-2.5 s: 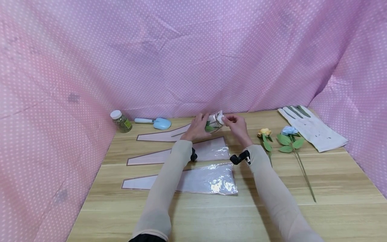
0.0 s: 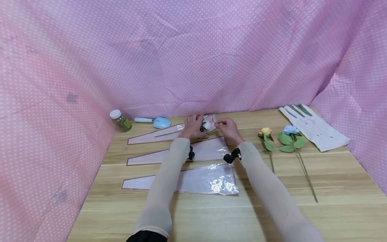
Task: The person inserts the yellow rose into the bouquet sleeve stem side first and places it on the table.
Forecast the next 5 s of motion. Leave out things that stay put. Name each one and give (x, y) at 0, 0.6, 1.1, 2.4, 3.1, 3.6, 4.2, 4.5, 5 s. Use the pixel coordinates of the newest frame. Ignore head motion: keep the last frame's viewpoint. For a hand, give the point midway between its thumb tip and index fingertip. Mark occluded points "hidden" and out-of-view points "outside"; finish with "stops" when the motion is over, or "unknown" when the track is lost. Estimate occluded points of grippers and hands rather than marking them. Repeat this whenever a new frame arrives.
white rose: (204, 126) (193, 131) stops
left hand: (205, 125) (206, 124) (204, 120) (202, 138) (208, 157) (209, 159) (209, 160) (209, 159) (213, 155)
right hand: (214, 125) (217, 127) (219, 127) (225, 144) (225, 150) (225, 150) (223, 145) (222, 139) (224, 133)

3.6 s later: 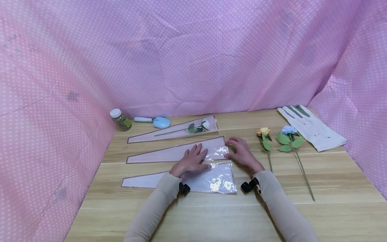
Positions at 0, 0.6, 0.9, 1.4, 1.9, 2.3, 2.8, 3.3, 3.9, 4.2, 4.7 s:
left hand: (208, 158) (208, 159) (208, 158) (213, 154) (215, 149) (216, 149) (212, 151) (213, 152) (214, 152) (213, 150) (213, 149)
right hand: (224, 150) (222, 144) (221, 138) (223, 132) (221, 130) (221, 130) (217, 136) (214, 140) (215, 141) (219, 141) (223, 144)

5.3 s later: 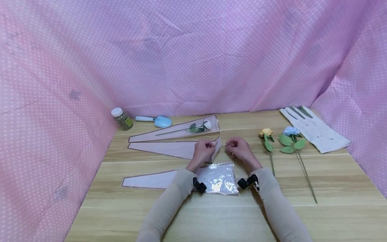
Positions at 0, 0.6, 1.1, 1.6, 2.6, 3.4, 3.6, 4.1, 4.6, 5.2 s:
right hand: (226, 147) (220, 147) (222, 150) (222, 150) (223, 149) (249, 138) (266, 136) (278, 153) (277, 165) (273, 165)

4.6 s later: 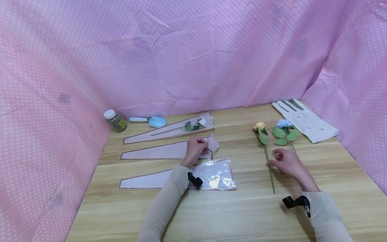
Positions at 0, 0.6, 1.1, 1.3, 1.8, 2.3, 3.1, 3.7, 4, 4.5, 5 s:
yellow rose: (264, 142) (264, 142) (265, 141) (265, 140) (272, 129) (278, 117) (281, 118) (267, 126) (261, 129) (257, 128) (254, 129)
right hand: (271, 158) (268, 158) (269, 157) (270, 156) (271, 143) (269, 132) (263, 125) (249, 131) (243, 132) (239, 132) (235, 133)

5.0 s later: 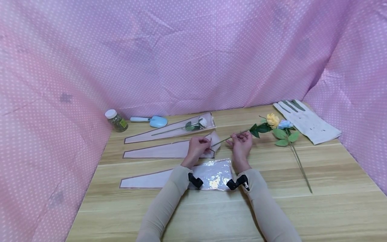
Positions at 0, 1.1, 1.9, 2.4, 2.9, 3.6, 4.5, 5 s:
yellow rose: (253, 130) (244, 131) (236, 130) stops
right hand: (236, 134) (231, 134) (223, 135) (227, 134) (225, 136) (224, 134) (230, 132) (232, 132)

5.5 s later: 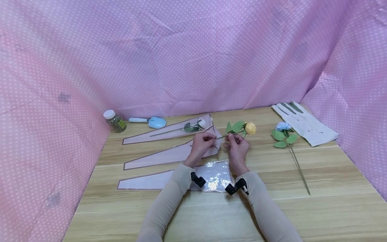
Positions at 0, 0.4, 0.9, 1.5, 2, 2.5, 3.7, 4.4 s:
yellow rose: (232, 133) (230, 134) (229, 135) (230, 134) (231, 135) (227, 136) (224, 136) (224, 135)
left hand: (215, 140) (218, 141) (217, 139) (216, 139) (216, 138) (217, 138) (220, 138) (216, 132)

